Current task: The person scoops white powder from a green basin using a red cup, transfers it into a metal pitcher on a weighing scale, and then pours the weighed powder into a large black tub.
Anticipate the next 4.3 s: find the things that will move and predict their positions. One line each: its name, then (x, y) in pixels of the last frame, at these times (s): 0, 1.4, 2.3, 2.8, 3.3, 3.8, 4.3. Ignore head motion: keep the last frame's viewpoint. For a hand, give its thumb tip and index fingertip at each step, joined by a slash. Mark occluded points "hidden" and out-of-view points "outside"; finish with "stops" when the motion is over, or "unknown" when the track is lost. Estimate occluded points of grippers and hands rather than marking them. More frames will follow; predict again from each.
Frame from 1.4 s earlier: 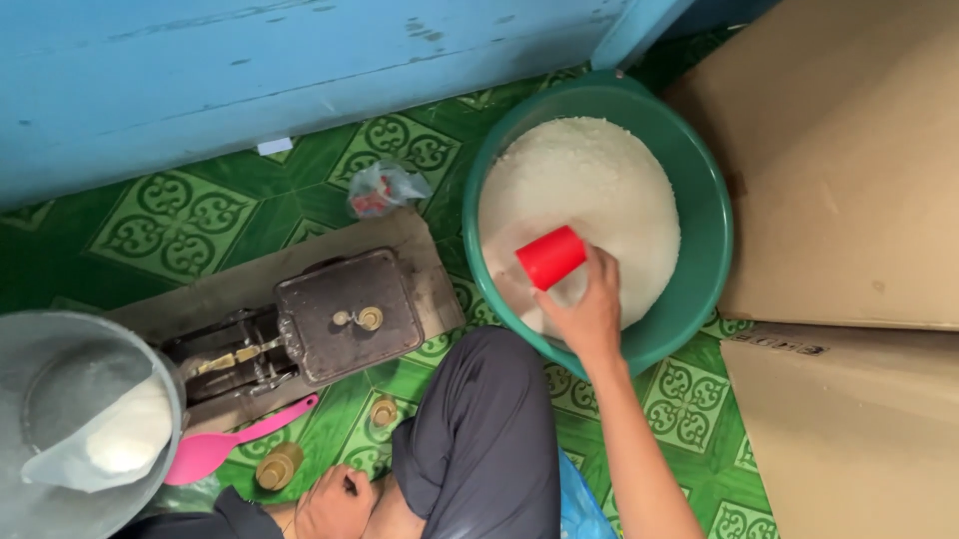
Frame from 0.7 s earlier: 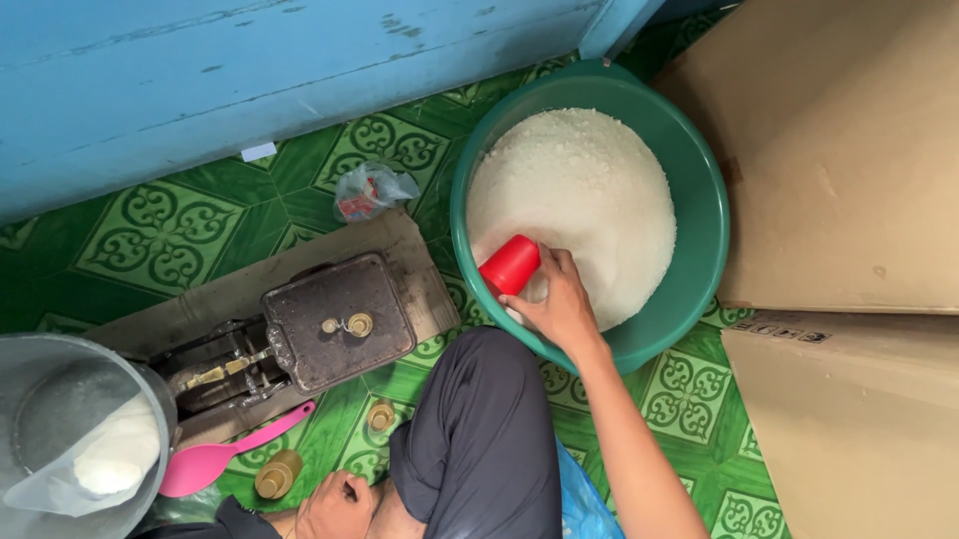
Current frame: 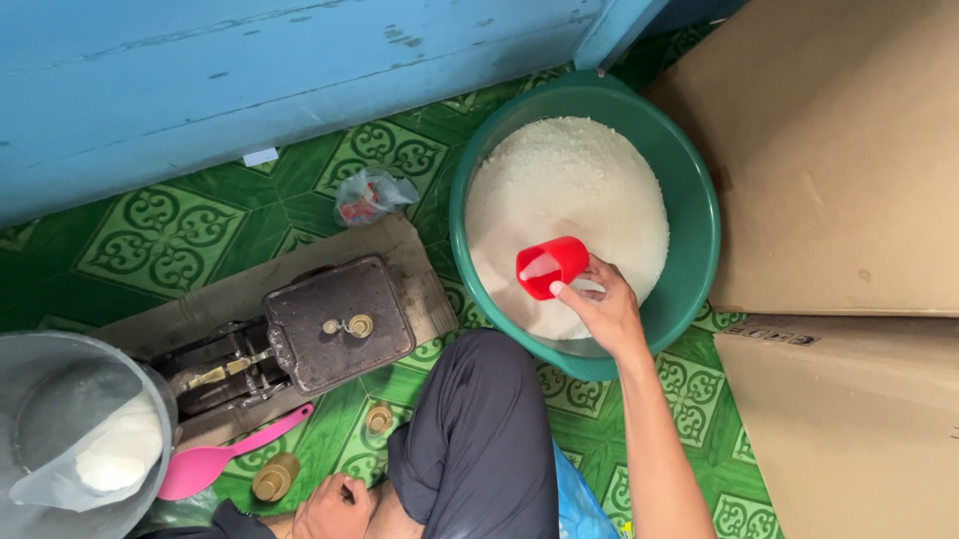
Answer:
red plastic cup: (551, 266) outside outside outside outside outside outside
left hand: (347, 482)/(348, 490) (331, 487)/(329, 493) stops
right hand: (557, 291)/(580, 258) outside outside outside outside/(17, 407) outside outside

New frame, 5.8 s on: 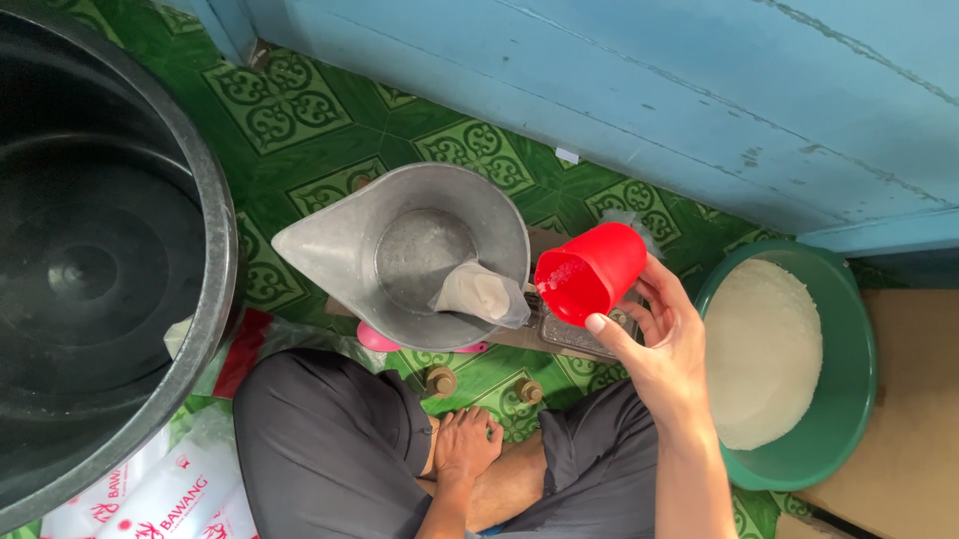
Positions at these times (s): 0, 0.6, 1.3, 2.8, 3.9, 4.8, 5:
red plastic cup: (590, 274) (535, 285) (537, 283) (837, 396) (795, 400) (780, 347) (728, 324)
left hand: (491, 422)/(482, 426) (490, 421)/(482, 423) (489, 418)/(481, 423) (515, 429)/(508, 439) (508, 431)/(501, 438) (502, 428)/(494, 431) (501, 427)/(494, 429)
right hand: (595, 328)/(630, 255) (528, 343)/(589, 261) (530, 338)/(590, 258) (805, 419)/(881, 404) (797, 423)/(816, 411) (798, 397)/(821, 342) (740, 379)/(775, 310)

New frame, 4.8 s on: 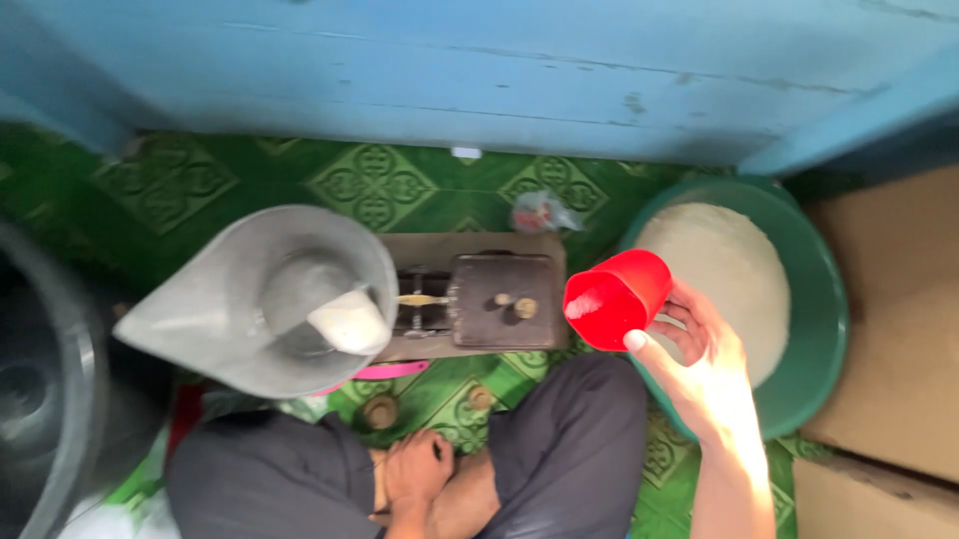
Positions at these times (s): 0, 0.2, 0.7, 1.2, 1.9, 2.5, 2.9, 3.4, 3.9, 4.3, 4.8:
red plastic cup: (617, 299) (529, 293) (368, 299) (316, 308) (311, 313) (312, 310) (360, 290) (354, 296) (314, 312) (322, 308) (385, 289)
right hand: (636, 347)/(660, 284) (547, 347)/(573, 266) (376, 369)/(407, 260) (330, 368)/(346, 269) (328, 374)/(340, 273) (328, 370)/(341, 272) (365, 350)/(397, 260) (358, 359)/(388, 267) (328, 374)/(340, 280) (332, 370)/(350, 275) (393, 339)/(422, 261)

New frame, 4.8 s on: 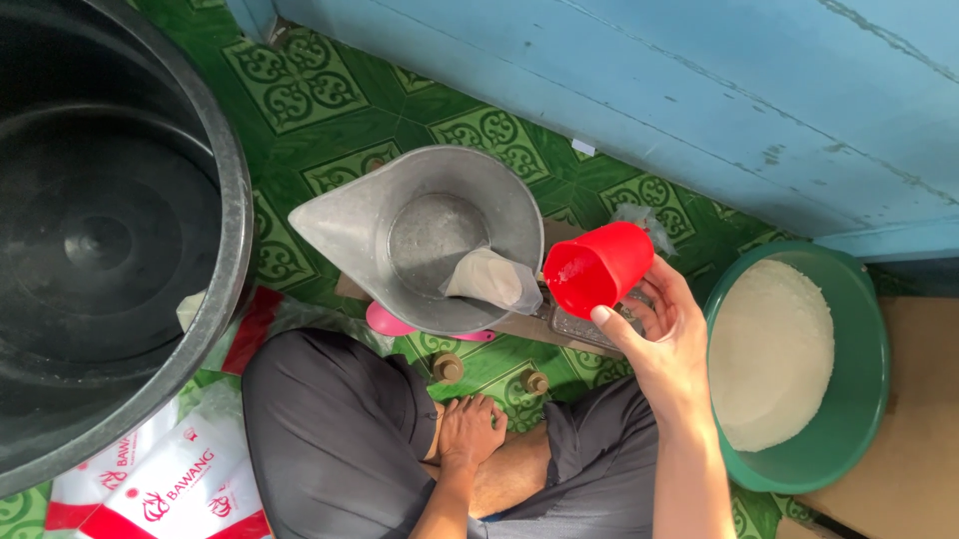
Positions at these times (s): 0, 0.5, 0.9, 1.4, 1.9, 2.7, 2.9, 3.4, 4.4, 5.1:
red plastic cup: (598, 269) (601, 271) (595, 267) (556, 270) (561, 267) (612, 266) (592, 270) (555, 270) (593, 272) (734, 314)
right hand: (601, 320)/(637, 253) (604, 323)/(641, 254) (582, 322)/(640, 254) (541, 328)/(605, 250) (546, 322)/(605, 248) (608, 320)/(652, 253) (574, 328)/(640, 256) (539, 328)/(605, 253) (602, 322)/(631, 259) (748, 357)/(765, 307)

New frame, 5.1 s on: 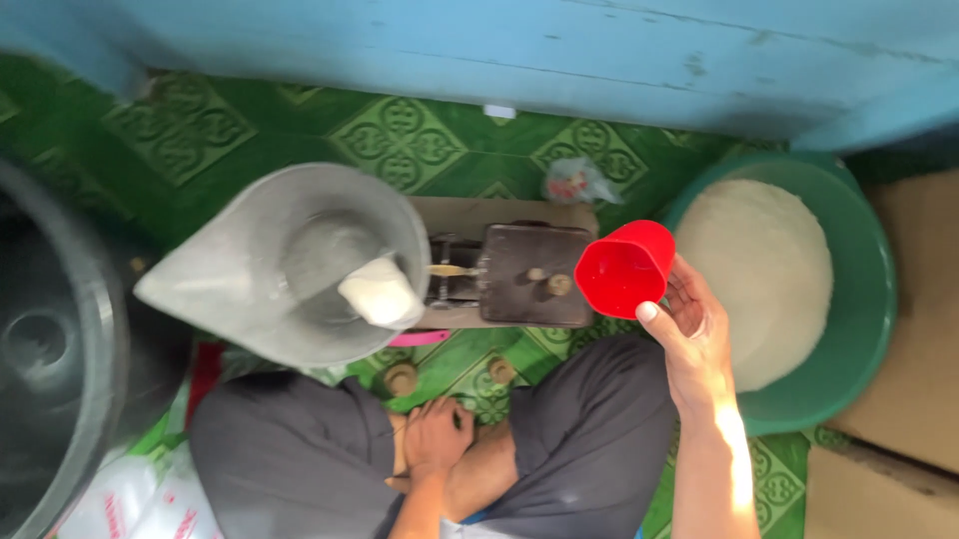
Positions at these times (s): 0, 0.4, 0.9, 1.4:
red plastic cup: (625, 269) (802, 314) (749, 318) (730, 324)
left hand: (459, 410)/(455, 411) (470, 413)/(465, 419) stops
right hand: (643, 314)/(660, 252) (786, 340)/(836, 323) (729, 345)/(785, 316) (725, 351)/(758, 321)

